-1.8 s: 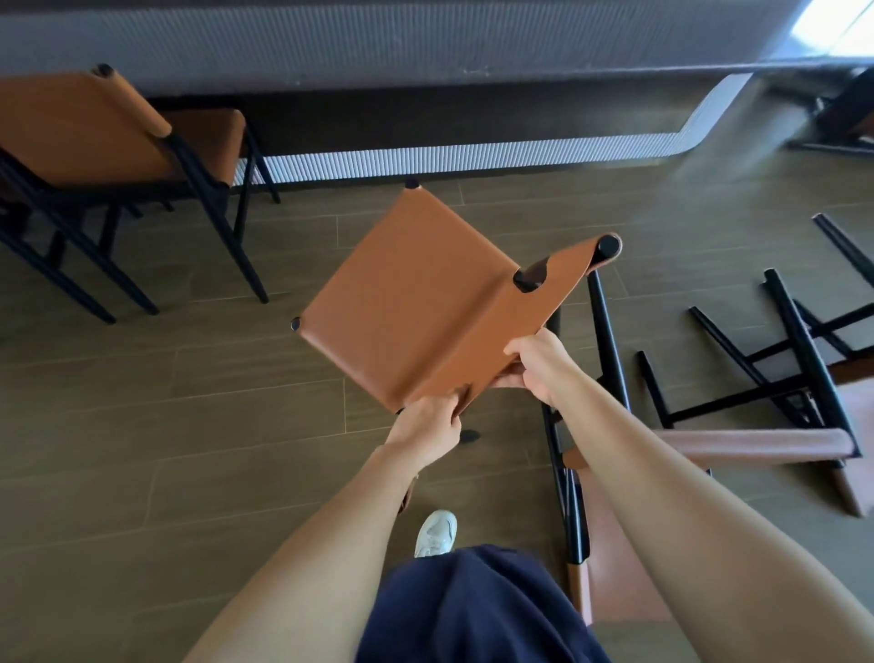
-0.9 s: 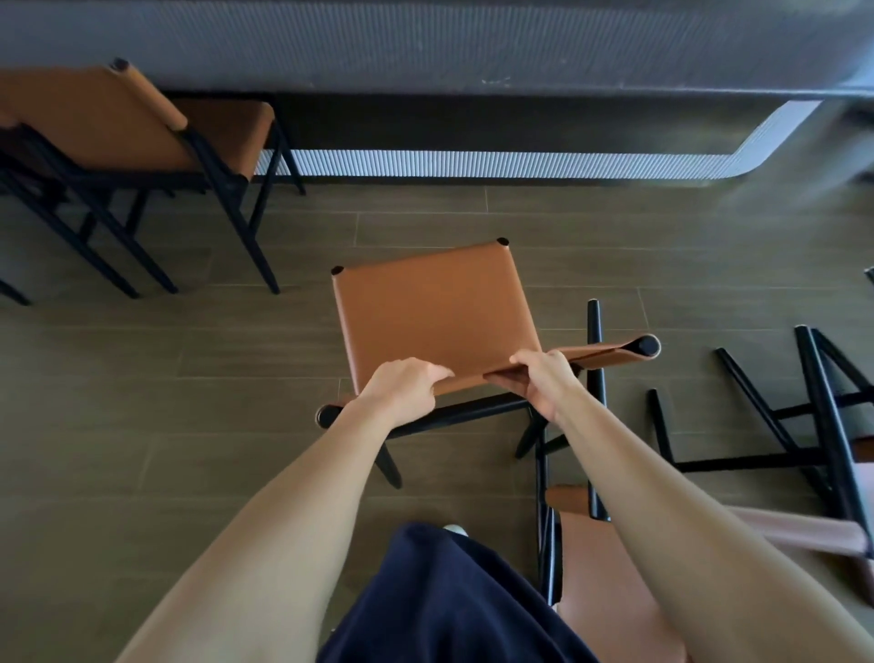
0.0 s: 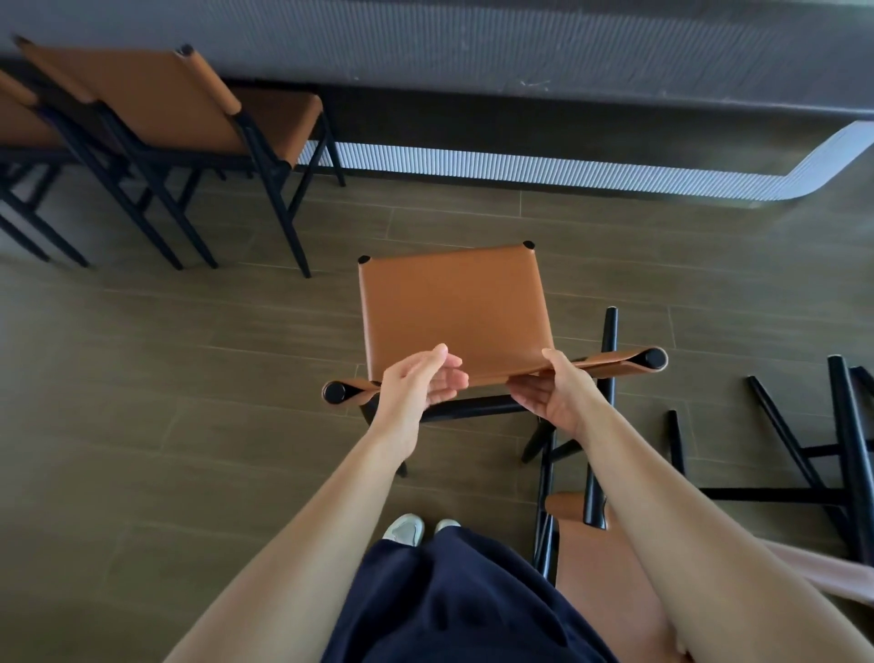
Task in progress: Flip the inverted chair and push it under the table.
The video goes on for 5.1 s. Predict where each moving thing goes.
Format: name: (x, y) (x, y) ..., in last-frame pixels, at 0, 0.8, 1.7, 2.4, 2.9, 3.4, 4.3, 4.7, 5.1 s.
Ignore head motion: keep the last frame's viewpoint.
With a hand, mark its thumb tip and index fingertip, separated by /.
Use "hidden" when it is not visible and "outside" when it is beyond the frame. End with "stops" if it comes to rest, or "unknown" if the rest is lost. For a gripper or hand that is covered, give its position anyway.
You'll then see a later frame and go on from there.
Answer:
tan leather chair with black legs: (464, 349) (470, 340) (462, 246) (456, 186) (458, 142) (456, 124) (408, 35) (395, 57) (389, 57)
left hand: (442, 349)/(460, 364) (440, 363)/(434, 359) (433, 206)/(436, 214) (423, 122)/(427, 133) (414, 78)/(414, 77) (409, 58)/(409, 67) (368, 1)/outside (355, 32)/(356, 27) (354, 28)/(357, 27)
right hand: (536, 353)/(527, 368) (538, 348)/(533, 354) (519, 207)/(523, 200) (507, 121)/(509, 113) (495, 85)/(498, 83) (491, 66)/(489, 65) (446, 8)/outside (424, 39)/(434, 47) (424, 31)/(428, 34)

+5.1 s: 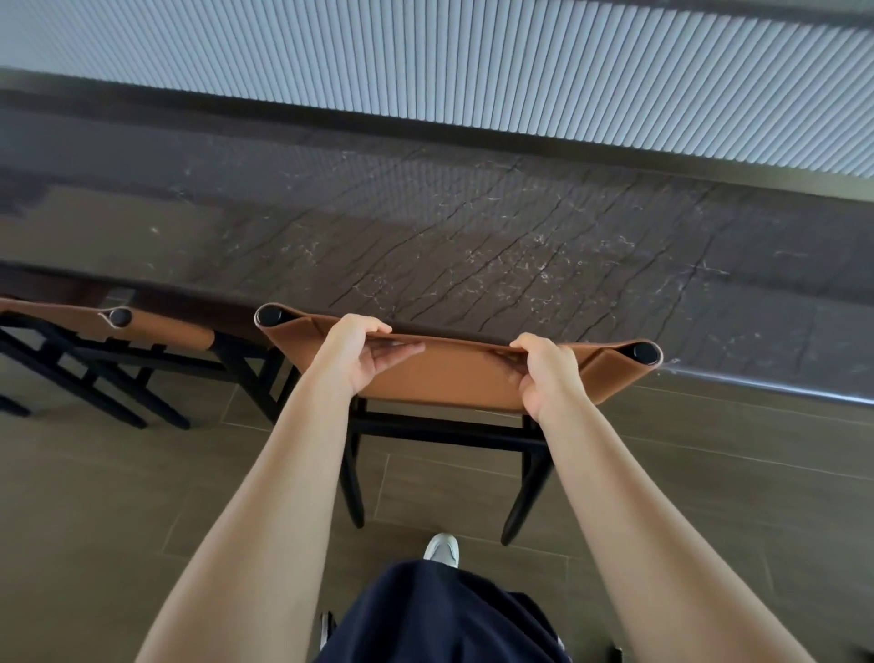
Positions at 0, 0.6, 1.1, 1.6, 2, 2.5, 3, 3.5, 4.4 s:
tan leather chair with black legs: (448, 390) (453, 400) (451, 406) (447, 400) (434, 381) (428, 378) (426, 379) (409, 379) (409, 379)
left hand: (392, 337)/(397, 323) (389, 355)/(399, 350) (387, 380)/(396, 380) (379, 423)/(381, 416) (372, 389)/(375, 384) (361, 378)/(365, 374) (363, 375)/(364, 377) (376, 428)/(375, 405) outside/(377, 631)
right hand: (509, 346)/(513, 339) (500, 358)/(503, 362) (498, 390)/(497, 388) (495, 432)/(502, 415) (472, 394)/(482, 380) (455, 384)/(465, 373) (482, 387)/(475, 387) (529, 448)/(510, 440) outside

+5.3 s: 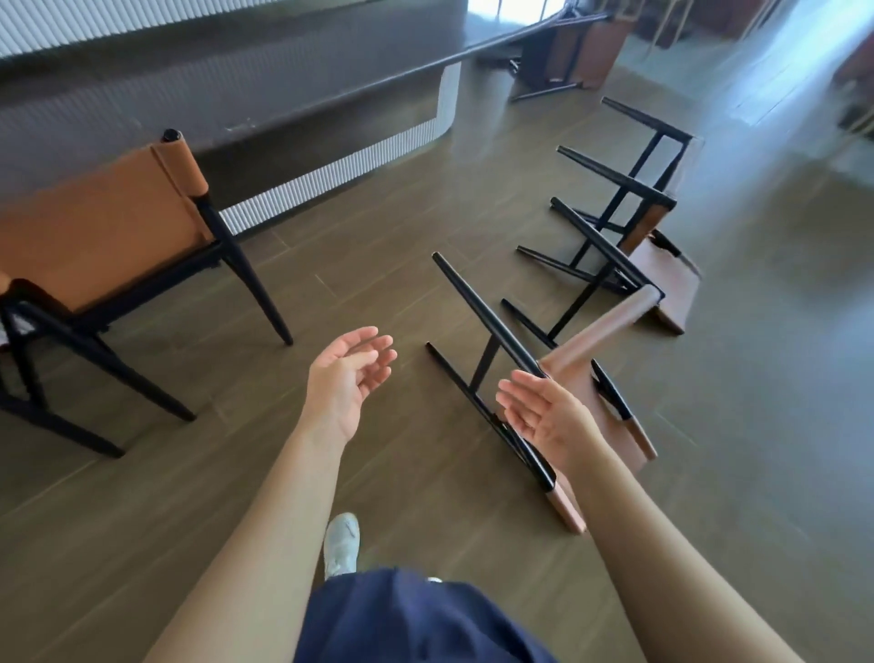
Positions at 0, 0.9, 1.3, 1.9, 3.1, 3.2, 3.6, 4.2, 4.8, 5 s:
left hand: (371, 359)/(377, 334) (566, 508)/(581, 492) (748, 579)/(765, 565) (821, 487)/(831, 474) outside outside (867, 472)/(865, 463) (695, 474)/(696, 468) (621, 469)/(624, 466) (616, 471)/(619, 468)
right hand: (524, 384)/(507, 378) (749, 624)/(730, 603) outside outside outside outside outside (728, 448)/(719, 449) (640, 453)/(635, 456) (631, 455)/(624, 457)

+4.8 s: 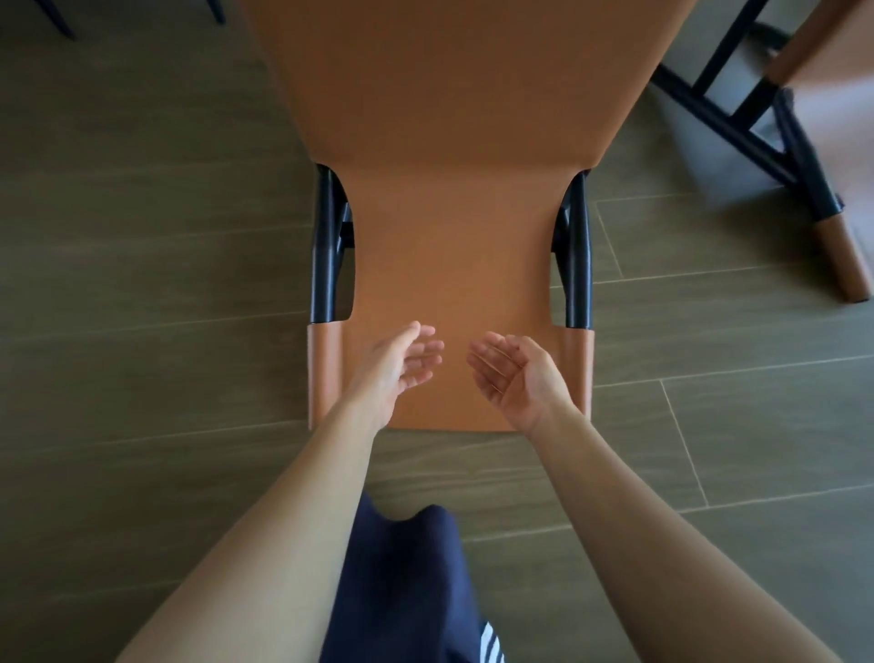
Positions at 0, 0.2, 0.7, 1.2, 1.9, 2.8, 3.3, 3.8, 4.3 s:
tan leather chair with black legs: (453, 171) (453, 171) (453, 171) (453, 171) (450, 159) outside outside outside outside
left hand: (415, 326)/(434, 333) (422, 344)/(436, 346) (444, 407)/(446, 382) (422, 416)/(437, 405) (400, 431)/(424, 380) outside unknown
right hand: (501, 343)/(481, 339) (492, 350)/(474, 345) (507, 413)/(479, 420) (488, 419)/(477, 421) (491, 422)/(482, 417) outside unknown

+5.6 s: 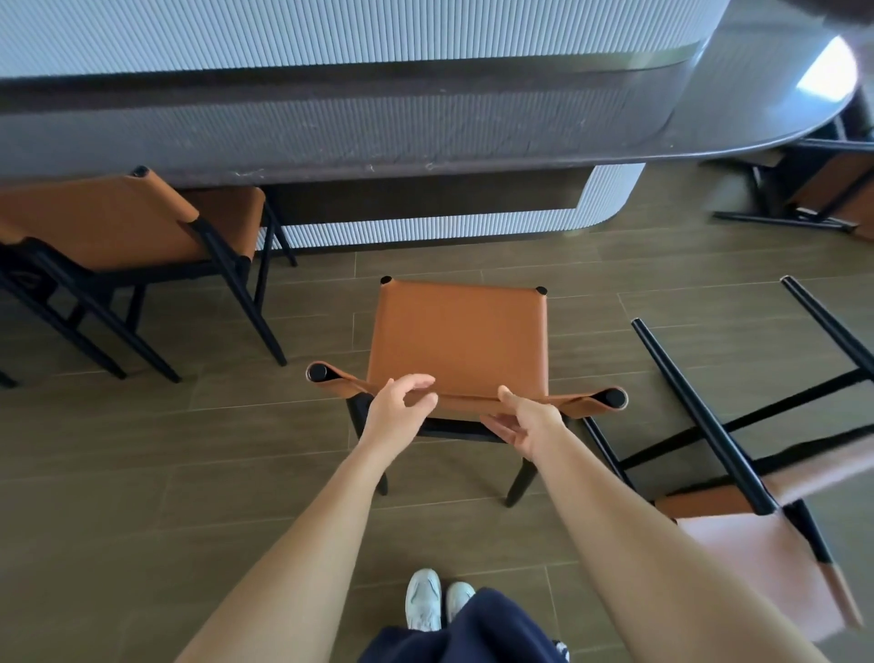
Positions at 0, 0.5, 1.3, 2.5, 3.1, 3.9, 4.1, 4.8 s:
tan leather chair with black legs: (460, 372) (452, 368) (446, 354) (469, 250) (471, 215) (471, 184) (456, 169) (363, 131)
left hand: (432, 393)/(437, 379) (390, 370)/(386, 384) (409, 372)/(408, 365) (422, 214)/(425, 217) (426, 164)/(430, 172) (425, 151)/(430, 150) (405, 144)/(412, 139) (313, 106)/(312, 98)
right hand: (490, 393)/(501, 402) (514, 382)/(518, 392) (508, 383)/(513, 380) (513, 223)/(513, 226) (516, 178)/(512, 188) (516, 161)/(515, 158) (498, 141)/(498, 139) (400, 102)/(401, 95)

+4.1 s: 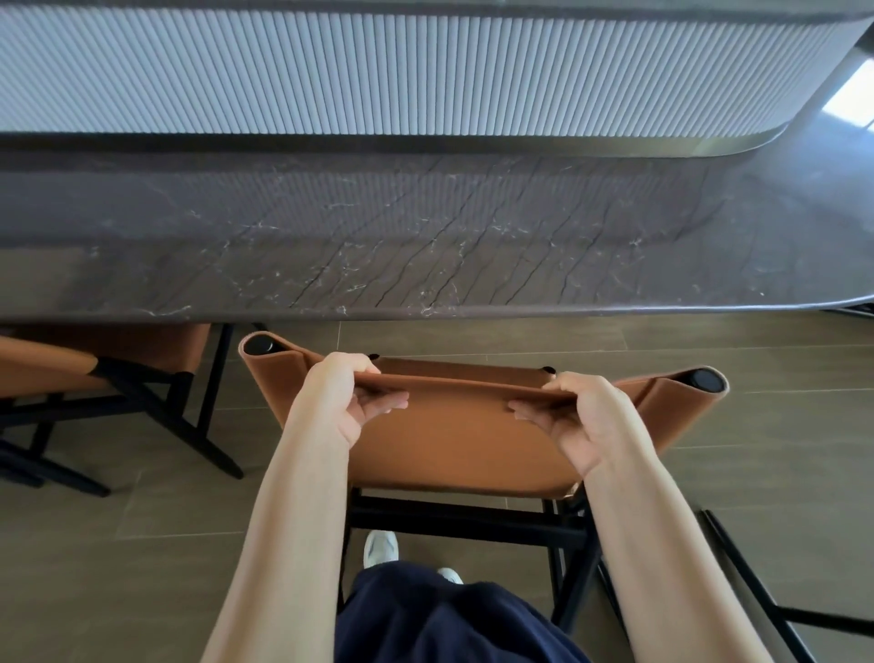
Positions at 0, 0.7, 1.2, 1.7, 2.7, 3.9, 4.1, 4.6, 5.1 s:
tan leather chair with black legs: (462, 444) (315, 330) (281, 322) (280, 338) (278, 370) (293, 333) (293, 337) (291, 352) (289, 358)
left hand: (378, 383)/(389, 379) (237, 282)/(235, 270) (207, 288)/(208, 276) (204, 299)/(207, 291) (206, 337)/(215, 330) (233, 320)/(242, 316) (233, 327)/(241, 323) (228, 348)/(240, 345) (224, 360)/(234, 355)
right hand: (536, 393)/(536, 383) (379, 279)/(382, 269) (337, 278)/(342, 269) (335, 291)/(337, 284) (347, 333)/(344, 326) (346, 321)/(345, 316) (348, 328)/(344, 322) (342, 352)/(344, 349) (341, 365)/(338, 360)

